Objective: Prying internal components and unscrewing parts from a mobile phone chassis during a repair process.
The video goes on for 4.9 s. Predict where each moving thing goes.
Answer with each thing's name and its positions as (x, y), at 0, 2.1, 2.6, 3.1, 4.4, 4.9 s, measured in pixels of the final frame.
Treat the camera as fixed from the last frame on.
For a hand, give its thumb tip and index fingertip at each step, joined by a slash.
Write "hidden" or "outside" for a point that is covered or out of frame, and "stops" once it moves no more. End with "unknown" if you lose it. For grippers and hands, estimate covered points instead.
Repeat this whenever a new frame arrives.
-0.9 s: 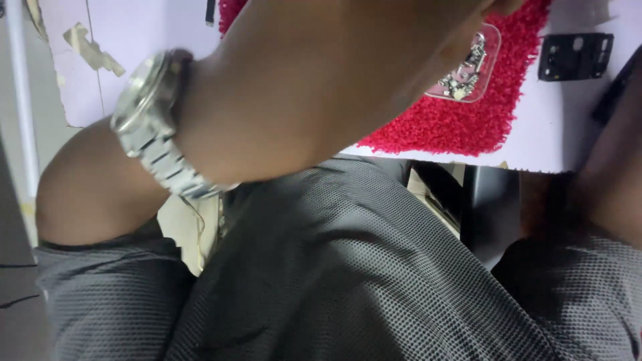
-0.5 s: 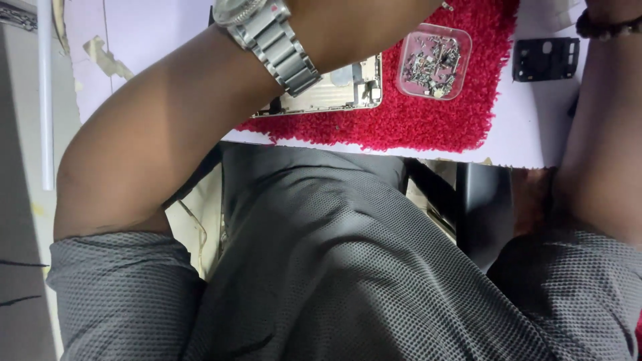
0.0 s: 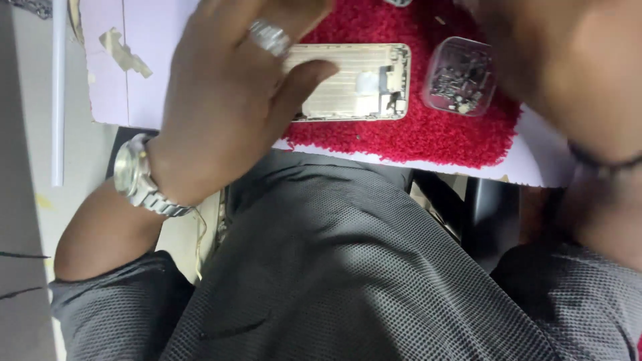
gold phone chassis: (331, 82) (344, 75) (326, 73) (307, 78) (321, 114) (321, 109)
left hand: (342, 60)/(331, 2) (286, 100)/(258, 39) (283, 71)/outside (226, 53)/(221, 11) (183, 97)/(206, 57) (214, 130)/(211, 77)

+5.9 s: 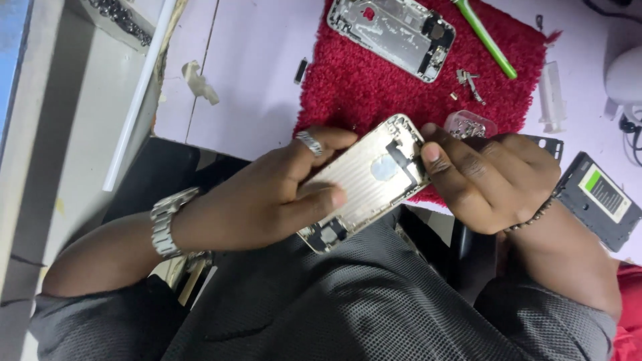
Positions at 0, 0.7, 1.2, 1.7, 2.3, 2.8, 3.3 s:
gold phone chassis: (361, 185) (366, 180) (371, 182) (374, 185) (330, 107) (265, 71) (260, 69)
left hand: (335, 196)/(360, 151) (344, 183)/(311, 189) (346, 190)/(355, 146) (348, 197)/(347, 159) (295, 110)/(296, 65) (235, 69)/outside (227, 49)/(230, 18)
right hand: (431, 145)/(436, 158) (400, 139)/(407, 143) (397, 167)/(397, 166) (398, 171)/(405, 168) (435, 145)/(465, 172) (458, 76)/(482, 37) (430, 89)/(467, 16)

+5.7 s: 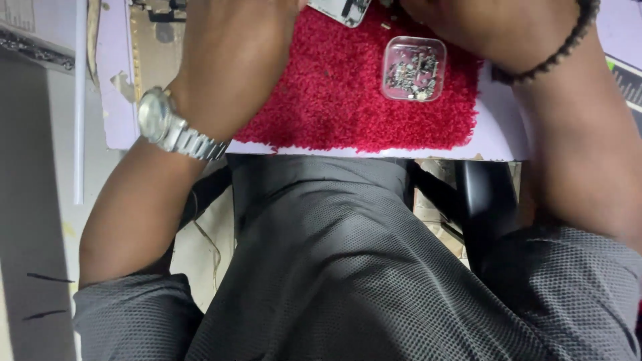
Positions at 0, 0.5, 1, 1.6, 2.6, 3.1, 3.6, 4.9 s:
silver phone chassis: (339, 6) (339, 13) (340, 21) (358, 61) (364, 113) (342, 101) (361, 100) (353, 103)
green and black screwdriver: hidden hidden outside (441, 8) (411, 65) (489, 84) (445, 89) (365, 49)

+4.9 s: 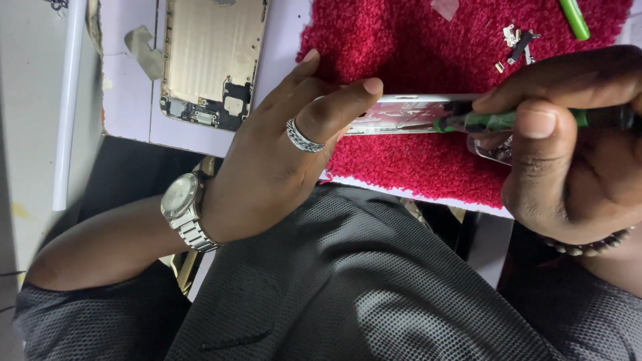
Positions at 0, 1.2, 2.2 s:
green and black screwdriver: (517, 120) (501, 117) (486, 133)
right hand: (530, 99)/(503, 112) (501, 121)/(502, 127) (476, 159)/(505, 117)

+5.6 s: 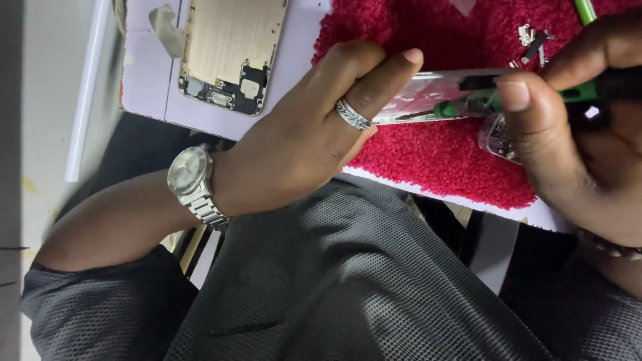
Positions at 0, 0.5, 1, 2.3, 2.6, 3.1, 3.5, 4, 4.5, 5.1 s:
silver phone chassis: (426, 97) (423, 99) (426, 101) (422, 98) (416, 100) (424, 111) (426, 106) stops
green and black screwdriver: hidden hidden (521, 93) (511, 92) (501, 94) (514, 83) (522, 92) (523, 90) (515, 90) (507, 101)
left hand: (372, 106)/(410, 55) (403, 98)/(396, 92) (401, 117)/(419, 55) (369, 101)/(417, 52) (364, 107)/(414, 56) (388, 104)/(427, 78) (387, 106)/(427, 73) (407, 121)/(430, 67) (398, 113)/(423, 65) (401, 114)/(423, 62)

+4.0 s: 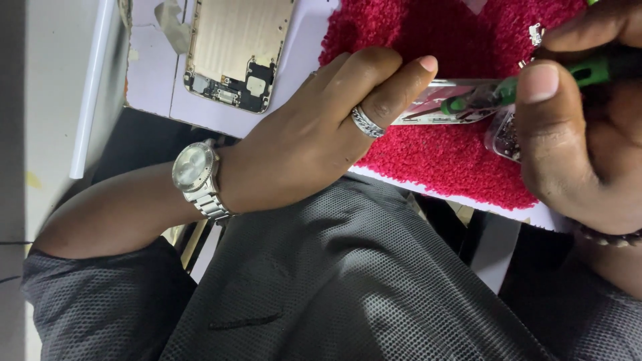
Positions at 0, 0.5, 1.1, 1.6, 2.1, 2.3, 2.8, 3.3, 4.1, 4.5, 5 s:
silver phone chassis: (426, 102) (425, 101) (424, 100) (426, 98) (425, 97) (425, 97) (423, 96) (423, 97) (424, 88) (409, 89) (411, 88)
green and black screwdriver: (527, 87) (518, 87) (509, 98) (522, 81) (526, 84) (523, 85) (523, 85) (519, 91) (548, 79) (551, 74) (571, 71)
left hand: (407, 118)/(431, 63) (398, 109)/(424, 61) (401, 110)/(424, 57) (394, 106)/(423, 58) (385, 102)/(420, 57) (382, 98)/(421, 58) (381, 100)/(419, 58) (376, 97)/(420, 58) (382, 124)/(418, 33) (372, 120)/(415, 32) (378, 120)/(422, 47)
right hand: (541, 65)/(552, 39) (528, 85)/(548, 32) (500, 108)/(522, 32) (517, 71)/outside (525, 72)/(553, 7) (520, 72)/(541, 14) (522, 69)/(533, 78) (516, 100)/(556, 29) (541, 56)/outside (556, 37)/(551, 93) (607, 28)/(588, 9)

